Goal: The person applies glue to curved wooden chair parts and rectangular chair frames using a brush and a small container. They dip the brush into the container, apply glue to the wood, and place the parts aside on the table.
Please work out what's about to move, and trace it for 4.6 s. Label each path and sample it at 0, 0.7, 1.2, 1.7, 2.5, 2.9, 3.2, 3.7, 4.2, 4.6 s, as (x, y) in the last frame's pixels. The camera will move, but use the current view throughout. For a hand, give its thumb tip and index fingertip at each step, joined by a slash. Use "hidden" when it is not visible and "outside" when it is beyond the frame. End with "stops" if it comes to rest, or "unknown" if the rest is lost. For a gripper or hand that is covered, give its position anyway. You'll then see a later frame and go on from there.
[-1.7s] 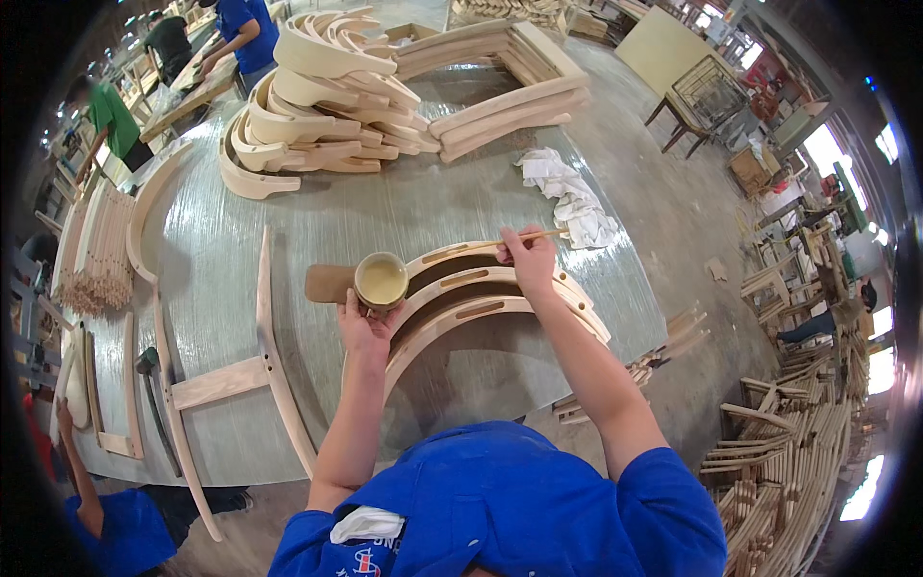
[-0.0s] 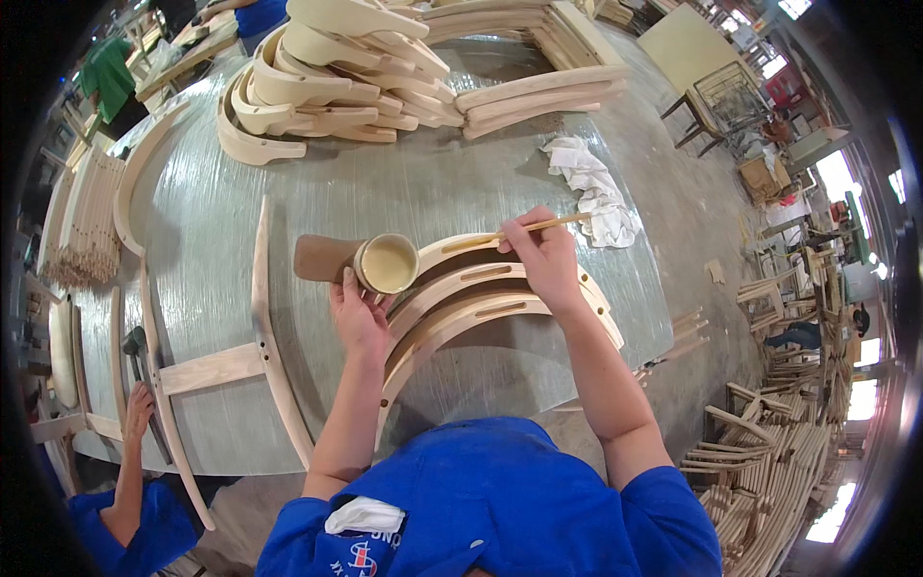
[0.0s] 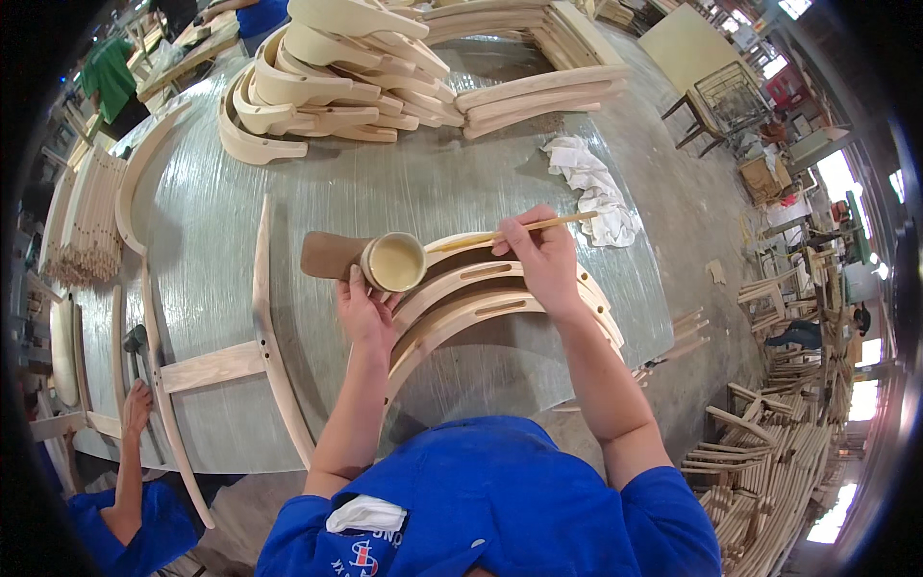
small glue cup with brown flap: (392, 263) (436, 255) (389, 254) (383, 260) (384, 261) (386, 265) (410, 270) (449, 274) (462, 271) (418, 276)
thin wooden glue brush: (519, 231) (497, 259) (507, 239) (495, 254) (503, 257) (505, 247) (509, 262) (531, 270) (525, 265) (539, 266)
left hand: (356, 269)/(358, 258) (398, 260)/(400, 249) (355, 265)/(360, 255) (350, 269)/(356, 261) (348, 269)/(351, 258) (350, 275)/(348, 264) (370, 277)/(368, 262) (410, 276)/(417, 268) (426, 269)/(432, 260) (384, 279)/(386, 270)
right hand: (502, 227)/(507, 235) (517, 245)/(515, 255) (498, 233)/(508, 241) (481, 251)/(492, 252) (485, 252)/(490, 251) (491, 243)/(495, 250) (501, 254)/(507, 263) (547, 262)/(547, 267) (543, 257)/(543, 264) (555, 256)/(552, 267)

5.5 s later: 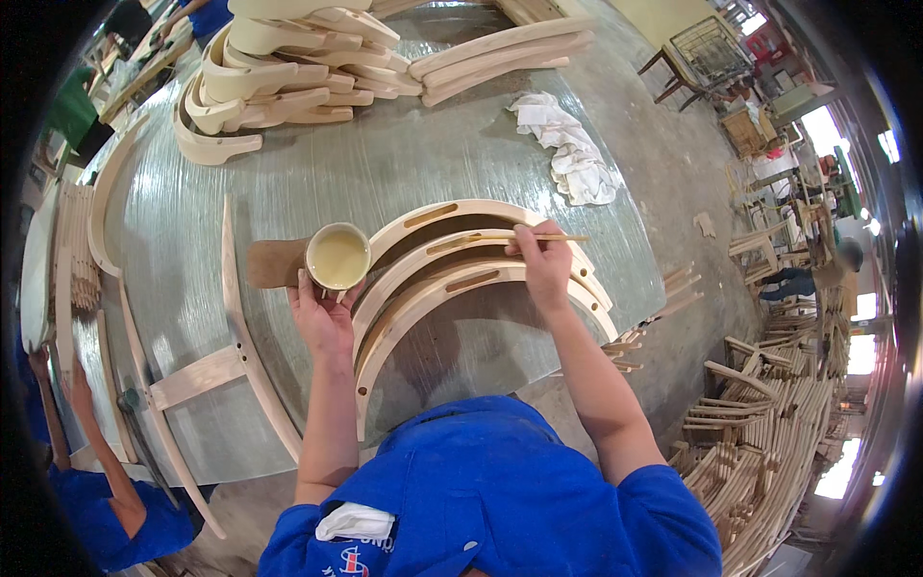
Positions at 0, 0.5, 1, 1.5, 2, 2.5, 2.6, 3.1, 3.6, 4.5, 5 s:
small glue cup with brown flap: (336, 258) (331, 252) (340, 240) (347, 241) (354, 237) (344, 260) (347, 266) (357, 278) (416, 271) (403, 268) (361, 265)
thin wooden glue brush: (531, 237) (529, 229) (499, 260) (518, 268) (471, 276) (521, 243) (507, 245) (517, 249) (506, 258) (534, 269) (536, 287)
left hand: (305, 273)/(307, 260) (299, 265)/(299, 251) (305, 249)/(306, 235) (310, 249)/(310, 237) (312, 247)/(312, 232) (302, 275)/(301, 257) (308, 280)/(307, 263) (321, 290)/(320, 274) (375, 276)/(380, 261) (362, 273)/(367, 261) (322, 278)/(323, 264)
right hand: (515, 230)/(519, 239) (509, 232)/(511, 234) (506, 256)/(507, 256) (492, 266)/(496, 266) (469, 268)/(474, 266) (503, 246)/(509, 246) (494, 244)/(501, 243) (514, 247)/(521, 246) (515, 246)/(514, 254) (552, 265)/(553, 267) (521, 286)/(524, 287)

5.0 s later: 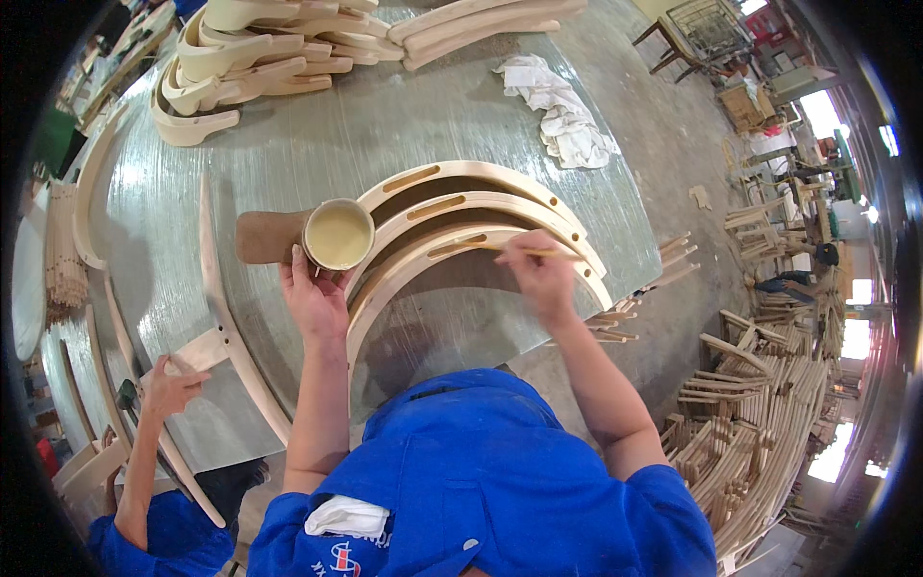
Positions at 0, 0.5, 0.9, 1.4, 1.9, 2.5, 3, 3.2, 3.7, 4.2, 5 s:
small glue cup with brown flap: (336, 237) (338, 223) (339, 219) (326, 223) (325, 250) (308, 313) (350, 427) (371, 465) (393, 457) (407, 389) (604, 183)
thin wooden glue brush: (522, 251) (494, 278) (499, 275) (498, 277) (475, 282) (540, 237) (548, 169) (497, 174) (490, 179) (570, 199) (621, 205)
left hand: (296, 252)/(298, 238) (296, 239)/(297, 224) (295, 233)/(298, 219) (285, 240)/(287, 225) (282, 267)/(280, 250) (275, 342)/(269, 322) (345, 459)/(322, 446) (374, 495)/(352, 487) (399, 486)/(378, 480) (396, 422)/(370, 411) (562, 161)/(555, 163)
right hand: (505, 250)/(509, 251) (486, 272)/(487, 267) (491, 275)/(495, 274) (483, 281)/(481, 277) (474, 280)/(477, 278) (532, 240)/(533, 235) (517, 186)/(496, 195) (470, 202)/(438, 232) (474, 216)/(440, 239) (547, 219)/(520, 213) (641, 219)/(632, 215)

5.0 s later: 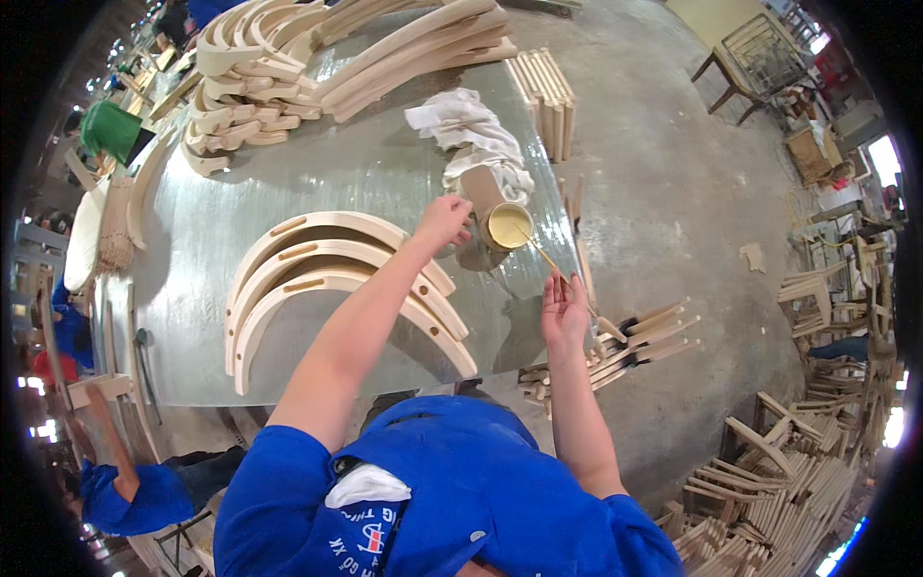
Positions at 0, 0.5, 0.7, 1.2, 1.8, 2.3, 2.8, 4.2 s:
set of three curved wooden chair backs: (306, 251) (311, 249) (314, 249) (191, 300) (161, 271) (165, 230) (153, 174) (153, 174)
pair of curved wooden chair backs: (188, 148) (188, 148) (188, 148) (188, 148) (188, 148) (188, 148) (189, 141) (232, 262)
left hand: (467, 205)/(468, 207) (262, 354)/(229, 309) (256, 350)/(229, 307) (220, 402)/(186, 396) (197, 293)/(174, 319) (188, 244)/(164, 267) (204, 129)/(192, 144) (226, 352)/(219, 329)
right hand: (579, 278)/(572, 272) (433, 325)/(449, 256) (415, 315)/(424, 243) (217, 258)/(201, 219) (263, 273)/(265, 242) (270, 286)/(269, 258) (276, 289)/(267, 263) (298, 239)/(293, 208)

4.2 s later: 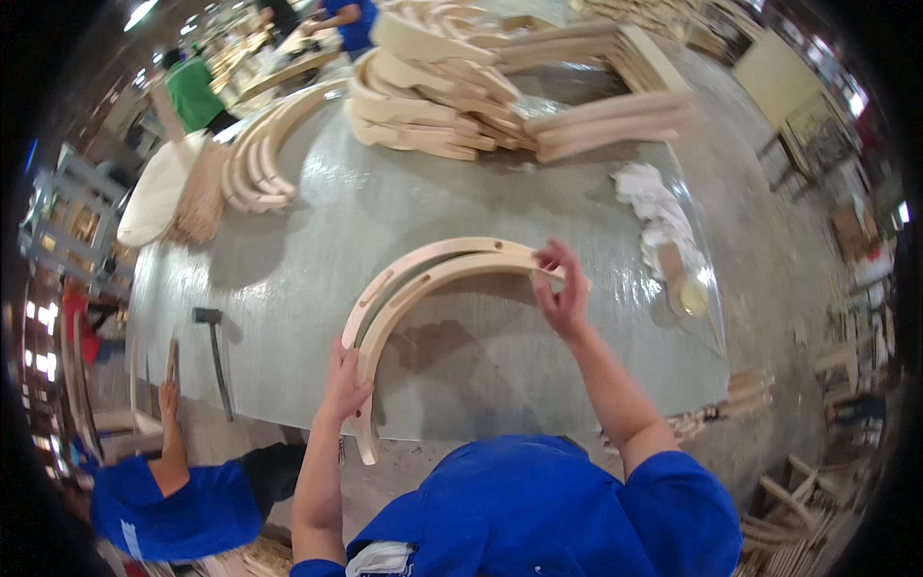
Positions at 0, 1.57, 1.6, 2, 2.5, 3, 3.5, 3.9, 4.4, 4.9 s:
small glue cup with brown flap: (688, 296) (674, 299) (670, 300) (540, 318) (390, 371) (356, 437) (370, 457) (384, 462) (386, 458) (383, 424)
thin wooden glue brush: hidden (714, 302) (707, 299) (593, 293) (449, 319) (427, 332) (408, 333) (395, 344) (392, 340) (422, 363)
pair of curved wooden chair backs: (402, 280) (525, 297) stops
left hand: (369, 381)/(361, 352) (648, 276)/(641, 271) (644, 276)/(638, 270) (496, 313)/(496, 301) (368, 368)/(372, 360) (342, 439)/(344, 430) (358, 461)/(358, 452) (369, 469)/(371, 460) (368, 463)/(369, 455) (359, 427)/(357, 419)
right hand: (544, 275)/(554, 244) (726, 302)/(721, 305) (720, 298)/(715, 302) (615, 295)/(608, 290) (479, 319)/(479, 324) (405, 351)/(417, 347) (394, 351)/(404, 346) (385, 360)/(394, 352) (380, 356)/(388, 346) (427, 357)/(435, 355)

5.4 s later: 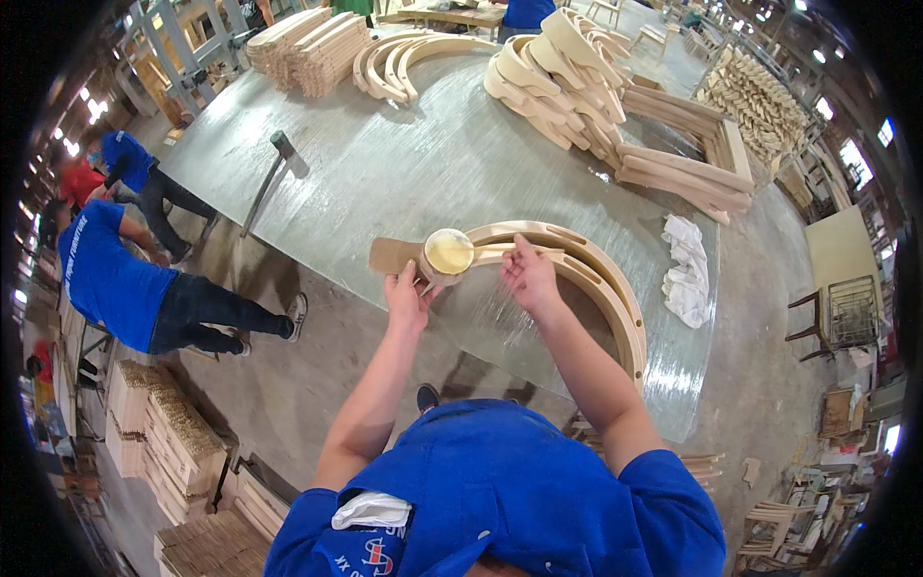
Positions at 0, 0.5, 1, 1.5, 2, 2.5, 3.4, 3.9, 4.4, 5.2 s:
small glue cup with brown flap: (446, 255) (387, 293) (375, 295) (418, 269) (526, 295) (592, 328) (545, 346) (569, 339) (590, 331) (568, 341)
thin wooden glue brush: (509, 251) (482, 237) (472, 226) (485, 232) (593, 301) (693, 320) (646, 283) (673, 309) (654, 335) (678, 358)
left hand: (408, 263)/(408, 261) (359, 304)/(360, 301) (347, 308)/(349, 305) (380, 271)/(380, 266) (492, 294)/(491, 285) (565, 326)/(560, 317) (522, 348)/(517, 342) (543, 340)/(536, 331) (565, 331)/(557, 321) (543, 342)/(534, 334)
right hand: (517, 236)/(513, 245) (476, 230)/(486, 232) (462, 228)/(474, 229) (478, 227)/(490, 235) (605, 295)/(604, 301) (695, 310)/(692, 320) (646, 292)/(647, 287) (673, 302)/(677, 314) (673, 330)/(671, 333) (675, 355)/(682, 359)

